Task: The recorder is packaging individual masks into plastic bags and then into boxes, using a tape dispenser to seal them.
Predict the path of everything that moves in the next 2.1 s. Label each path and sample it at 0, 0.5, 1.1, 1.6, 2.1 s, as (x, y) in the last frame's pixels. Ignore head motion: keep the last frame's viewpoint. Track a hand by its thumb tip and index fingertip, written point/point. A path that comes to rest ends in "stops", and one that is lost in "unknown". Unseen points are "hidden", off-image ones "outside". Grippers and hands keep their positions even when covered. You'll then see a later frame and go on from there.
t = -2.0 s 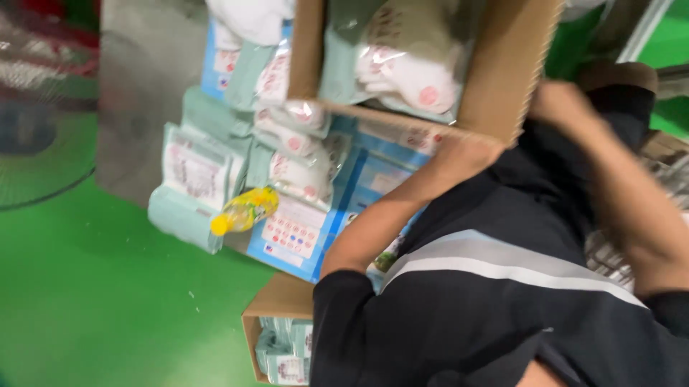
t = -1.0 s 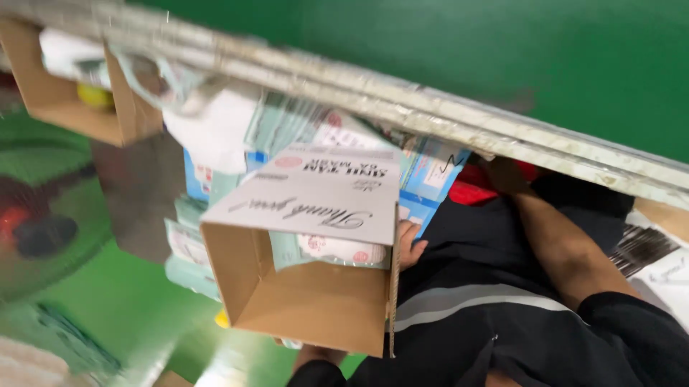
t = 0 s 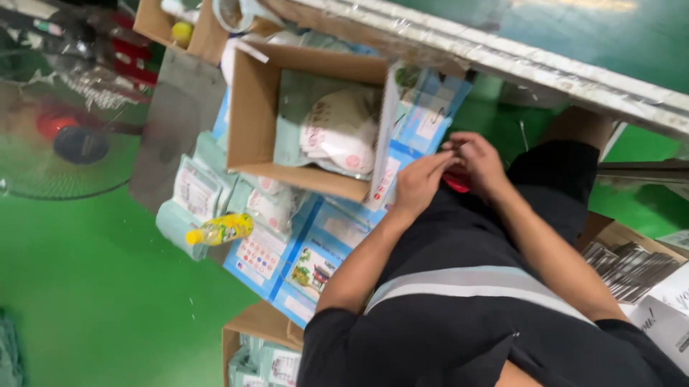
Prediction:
left hand: (444, 164)/(449, 154) (437, 166)/(433, 151) (413, 175)/(410, 174) (417, 176)/(413, 175) (416, 179)/(413, 180)
right hand: (465, 147)/(459, 140) (445, 162)/(442, 151) (474, 130)/(477, 125) (461, 109)/(442, 106) (463, 133)/(458, 133)

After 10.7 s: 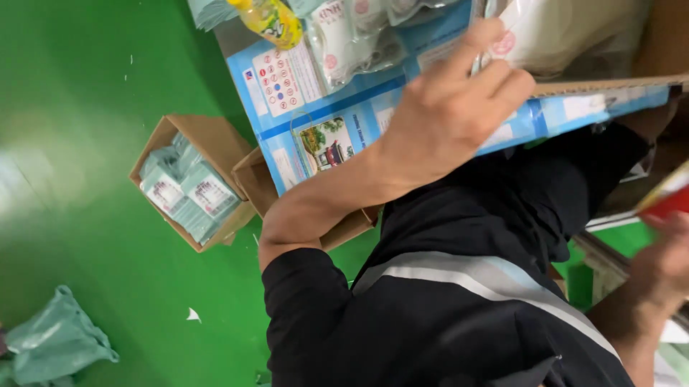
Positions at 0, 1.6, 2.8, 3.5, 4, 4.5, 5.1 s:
cardboard box with white Thank you flap: (581, 43) (255, 111) stops
red tape dispenser: (668, 199) (517, 72) stops
bunch of filled mask bags: (350, 38) (348, 51) (326, 118) (275, 104) (247, 115) (243, 113) (264, 118)
left hand: (497, 83)/(508, 78) (472, 191)/(468, 169) (351, 156)/(294, 128) (253, 123)/(195, 118) (244, 108)/(194, 98) (246, 122)/(177, 83) (291, 126)/(246, 109)
right hand: (663, 211)/(650, 203) (369, 21)/(375, 2) (523, 85)/(531, 32) (389, 155)/(372, 130) (300, 181)/(274, 152) (307, 180)/(304, 156) (328, 160)/(321, 152)

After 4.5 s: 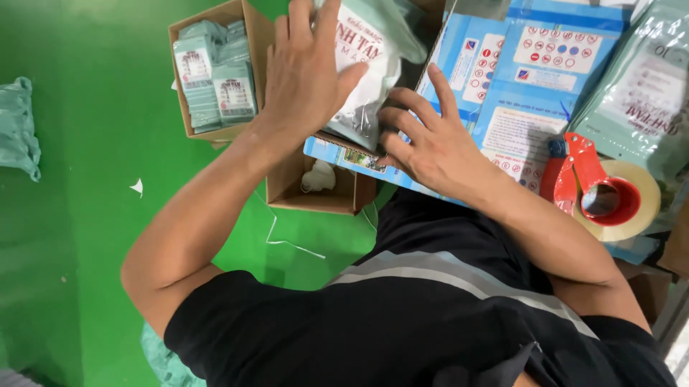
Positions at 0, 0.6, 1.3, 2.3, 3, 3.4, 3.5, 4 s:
red tape dispenser: (600, 193) (600, 193) (605, 206) (513, 112) stops
bunch of filled mask bags: (364, 65) (360, 76) (397, 101) stops
left hand: (361, 74)/outside (380, 101)/(351, 58) (520, 300)/(562, 267) outside outside outside outside outside
right hand: (381, 163)/(397, 142) (411, 159)/(414, 148) (553, 231)/(575, 206) outside outside outside outside unknown

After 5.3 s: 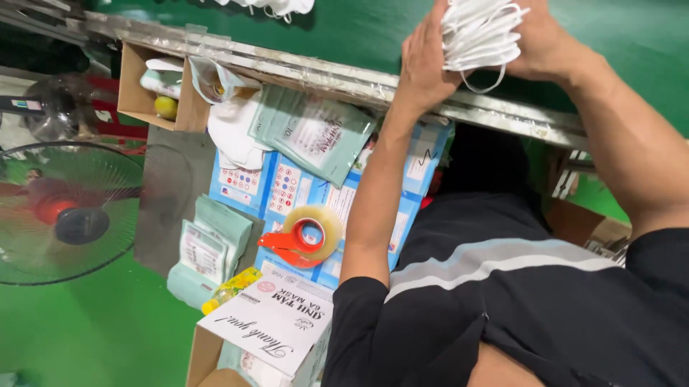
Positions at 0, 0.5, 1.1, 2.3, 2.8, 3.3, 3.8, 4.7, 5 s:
stack of white masks: (481, 32) (483, 24) (485, 55) (360, 197) (360, 186) (372, 192) (376, 191) (380, 157) (368, 189)
mint green plastic mask bag: (318, 134) (318, 134) (318, 134) (358, 155) (325, 180) (329, 175) (340, 155) (374, 157) (367, 188)
left hand: (479, 64)/outside (464, 53)/(451, 16) (462, 77)/(449, 55) (358, 212)/(357, 200) (354, 196)/(360, 185) (363, 195)/(360, 193) (373, 203)/(359, 190) (347, 220)/(362, 191) (354, 211)/(348, 208)
right hand: (474, 54)/(478, 32) (471, 58)/(482, 23) (493, 63)/(498, 49) (401, 132)/(396, 126) (359, 178)/(346, 170) (357, 161)/(350, 163) (363, 161)/(353, 148) (385, 198)/(376, 184) (405, 221)/(396, 199)

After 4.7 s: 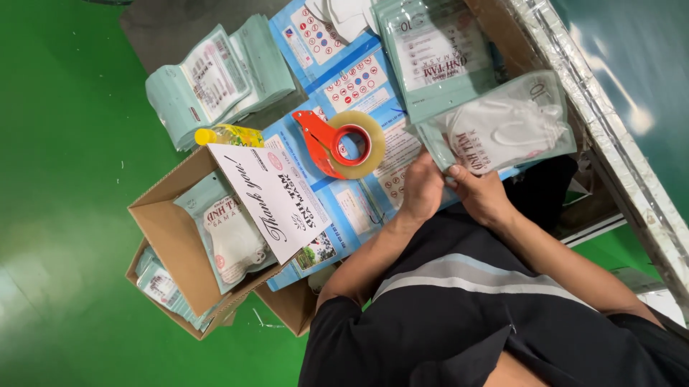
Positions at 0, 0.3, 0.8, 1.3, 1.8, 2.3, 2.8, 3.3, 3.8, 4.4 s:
stack of white masks: (504, 129) (481, 149) (481, 185) (477, 204) (466, 213) (321, 275) (228, 222) (257, 247) stops
mint green plastic mask bag: (497, 124) (482, 146) (481, 192) (485, 198) (476, 206) (312, 262) (216, 212) (263, 246) stops
left hand: (415, 160)/(450, 145) (433, 157)/(431, 151) (457, 200)/(463, 189) (436, 206)/(441, 195) (423, 212)/(421, 205) (216, 334)/(215, 299) (244, 254)/(212, 211) (338, 165)/(327, 117) unknown
right hand: (455, 168)/(451, 149) (480, 202)/(492, 177) (499, 197)/(491, 187) (509, 189)/(507, 182) (482, 200)/(486, 190) (454, 265)/(433, 231) outside (604, 310)/(567, 294) (617, 162)/(665, 138) outside

